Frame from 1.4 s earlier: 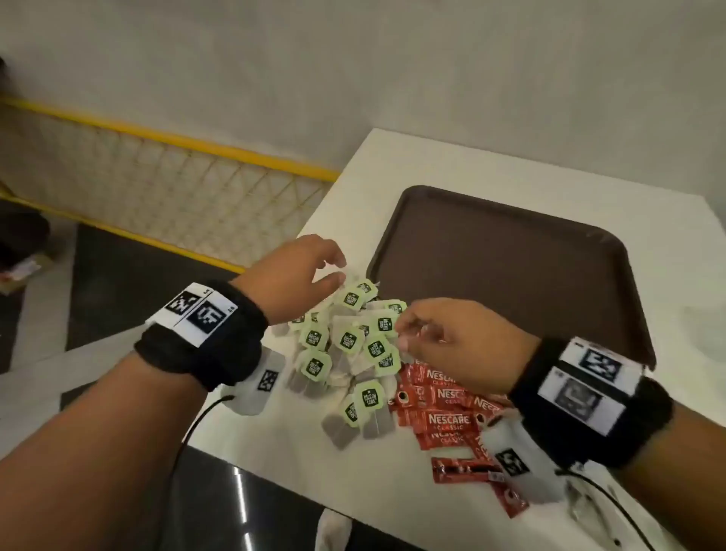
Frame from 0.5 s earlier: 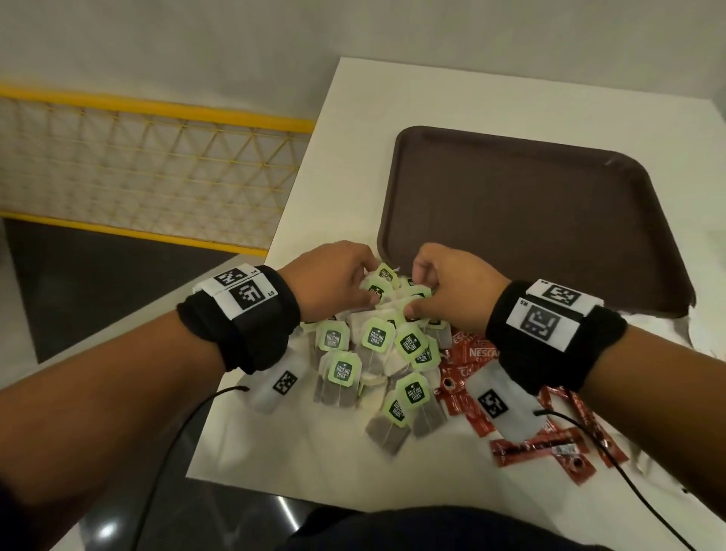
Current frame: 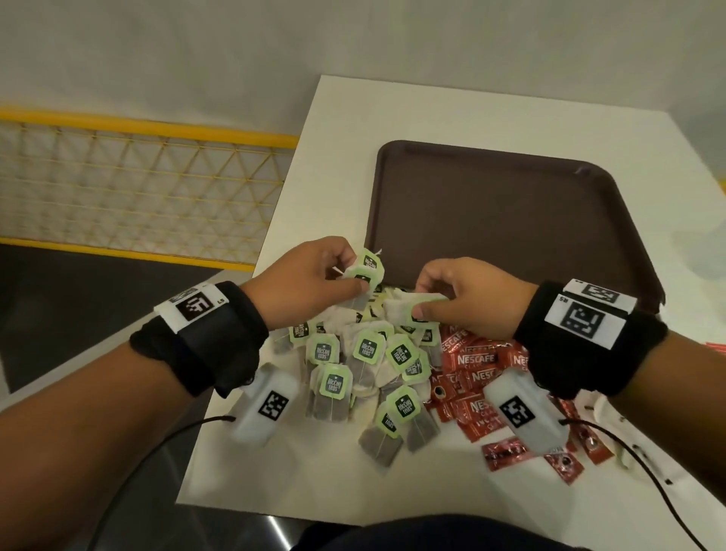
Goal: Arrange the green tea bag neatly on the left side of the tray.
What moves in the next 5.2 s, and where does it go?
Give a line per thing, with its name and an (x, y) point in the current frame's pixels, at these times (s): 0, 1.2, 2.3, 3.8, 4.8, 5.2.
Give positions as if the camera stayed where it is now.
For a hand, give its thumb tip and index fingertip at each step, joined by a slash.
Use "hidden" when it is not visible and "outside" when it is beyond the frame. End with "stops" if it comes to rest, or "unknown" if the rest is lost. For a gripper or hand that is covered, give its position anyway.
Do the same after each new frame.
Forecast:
green-tagged tea bag: (413, 308) (428, 147) (400, 152) hidden hidden (401, 142)
green-tagged tea bag: (361, 283) (396, 138) (380, 144) (384, 155) (393, 164) (395, 151)
green-tagged tea bag: (370, 262) (400, 117) (359, 139) (371, 135) (372, 150) (397, 166)
left hand: (373, 286)/(354, 280) (423, 153)/(415, 131) (383, 140)/(369, 137) (382, 147)/(381, 145) (365, 153)/(375, 162) (374, 160)/(371, 159)
right hand: (409, 307)/(415, 301) (428, 151)/(435, 147) (400, 147)/(413, 155) (394, 135)/(396, 147) (387, 139)/(391, 151) (398, 166)/(404, 168)

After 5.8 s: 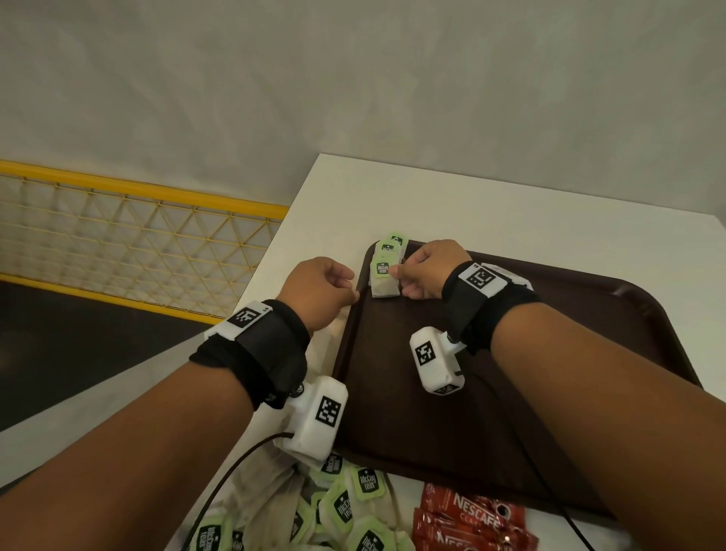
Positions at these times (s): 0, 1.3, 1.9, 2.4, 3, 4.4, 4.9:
green-tagged tea bag: hidden outside outside outside (459, 526) (373, 297) (380, 294)
green-tagged tea bag: hidden hidden hidden (382, 478) (370, 367) (320, 307) (332, 306)
green-tagged tea bag: hidden (281, 464) (307, 472) (324, 407) (343, 335) (296, 283) (310, 281)
left hand: (355, 291)/(354, 276) (285, 494)/(257, 469) (316, 514)/(327, 460) (406, 494)/(420, 421) (379, 367)/(371, 328) (324, 301)/(318, 275) (334, 299)/(328, 273)
right hand: (387, 269)/(399, 272) outside outside/(351, 550) (387, 508)/(365, 471) (404, 404)/(400, 384) (384, 295)/(396, 289) (385, 252)/(377, 250)

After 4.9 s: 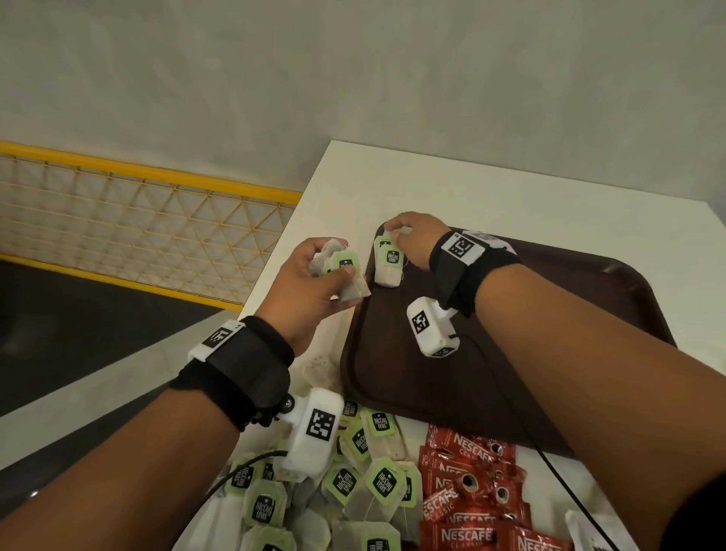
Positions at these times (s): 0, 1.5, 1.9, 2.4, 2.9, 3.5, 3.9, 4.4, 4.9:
green-tagged tea bag: (348, 274) (389, 275) (387, 278) (387, 290) hidden hidden hidden hidden hidden
green-tagged tea bag: hidden (345, 276) (340, 271) (379, 268) (387, 280) hidden hidden hidden hidden
green-tagged tea bag: hidden hidden hidden hidden (351, 267) (385, 294) (392, 280) (390, 265) (383, 286)
left hand: (350, 268)/(344, 245) (348, 263)/(352, 253) (339, 271)/(343, 256) (376, 268)/(361, 254) (363, 263)/(362, 250) (372, 250)/(381, 271) (390, 273)/(386, 274) (348, 250)/(348, 261) (357, 260)/(352, 266)
right hand: (395, 230)/(387, 229) (399, 267)/(399, 269) (393, 271)/(401, 271) (373, 257)/(375, 261) (384, 258)/(380, 261) (374, 276)/(373, 269) (379, 251)/(385, 248) (396, 252)/(402, 251) (384, 274)/(393, 281)

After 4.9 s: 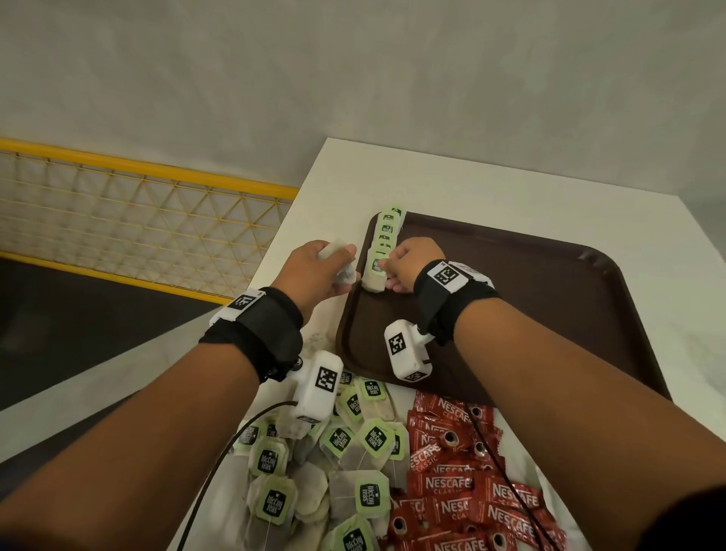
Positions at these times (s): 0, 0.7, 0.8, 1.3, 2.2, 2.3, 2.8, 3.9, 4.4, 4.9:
green-tagged tea bag: (340, 261) (358, 262) (363, 258) (351, 271) (374, 283) (372, 283) (375, 283) (375, 293) (375, 293) hidden
green-tagged tea bag: hidden hidden hidden hidden (335, 263) (333, 267) (336, 274) (365, 267) (364, 259) (374, 296)
left hand: (351, 245)/(347, 252) (362, 261)/(357, 262) (355, 260)/(350, 261) (349, 249)/(357, 254) (329, 264)/(351, 244) (326, 271)/(351, 250) (333, 284)/(323, 235) (360, 258)/(344, 232) (364, 253)/(364, 257) (344, 303)/(346, 293)
right hand: (377, 260)/(385, 266) (363, 252)/(372, 245) (369, 250)/(382, 240) (353, 279)/(354, 258) (375, 280)/(385, 277) (372, 279)/(386, 274) (375, 258)/(392, 262) (372, 242)/(371, 248) (378, 247)/(376, 243) (385, 287)/(388, 287)

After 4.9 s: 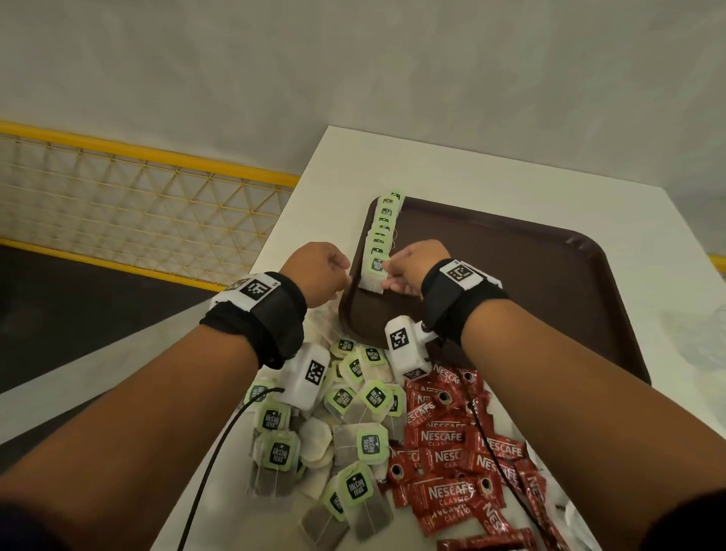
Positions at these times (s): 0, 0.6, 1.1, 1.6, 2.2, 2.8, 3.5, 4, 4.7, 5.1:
green-tagged tea bag: hidden hidden (373, 398) (376, 394) (377, 378) (364, 362) (376, 305) (395, 274) (368, 277) (365, 297)
green-tagged tea bag: hidden hidden hidden hidden (354, 381) (334, 368) (337, 305) (339, 272) (338, 272) (344, 276)
green-tagged tea bag: hidden hidden hidden (282, 389) (285, 411) (306, 322) (344, 292) (319, 243) stops
left hand: (346, 278)/(348, 269) (313, 290)/(312, 291) (296, 382)/(253, 364) (312, 404)/(273, 378) (294, 430)/(290, 388) (314, 316)/(318, 321) (371, 320)/(362, 294) (338, 265)/(327, 251) (334, 263)/(321, 248) (343, 269)/(330, 253)
right hand: (384, 264)/(387, 264) (382, 278)/(389, 279) (363, 409)/(399, 381) (364, 415)/(390, 385) (364, 377)/(372, 362) (351, 367)/(349, 349) (372, 309)/(391, 300) (393, 276)/(388, 266) (367, 282)/(380, 274) (348, 261)/(354, 264)

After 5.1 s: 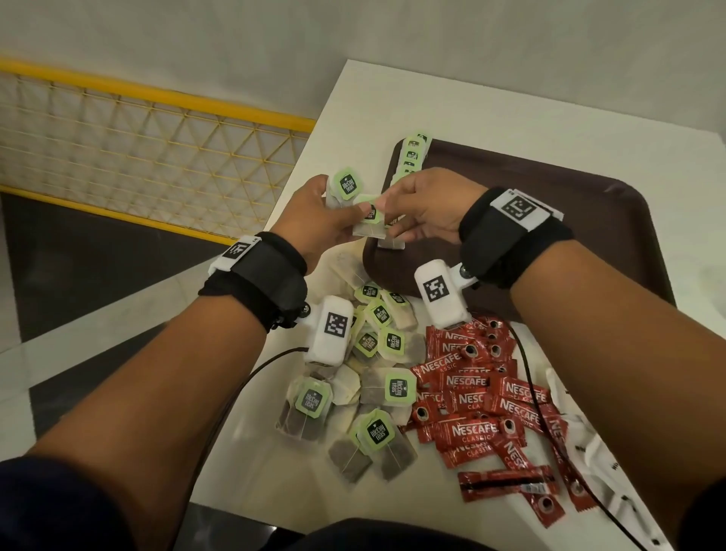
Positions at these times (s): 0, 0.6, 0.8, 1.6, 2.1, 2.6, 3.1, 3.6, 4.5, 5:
green-tagged tea bag: (370, 219) (392, 233) (391, 231) hidden hidden hidden hidden hidden hidden hidden
green-tagged tea bag: (345, 187) (345, 205) (344, 206) (393, 228) (393, 236) (392, 240) hidden hidden hidden hidden
green-tagged tea bag: hidden hidden hidden (359, 212) (348, 231) (363, 233) (389, 234) (389, 253) (391, 237) (391, 237)
left hand: (369, 212)/(355, 196) (346, 201)/(345, 203) (346, 202)/(341, 207) (376, 219)/(369, 224) (346, 235)/(346, 232) (361, 248)/(355, 232) (384, 246)/(369, 233) (374, 257)/(373, 243) (356, 250)/(365, 239) (374, 240)/(368, 226)
right hand: (375, 203)/(381, 207) (398, 228)/(405, 225) (396, 226)/(406, 223) (393, 224)/(396, 222) (391, 241)/(404, 230) (391, 221)/(409, 224) (395, 238)/(402, 221) (390, 259)/(387, 244) (408, 192)/(417, 204) (414, 126)/(415, 147)

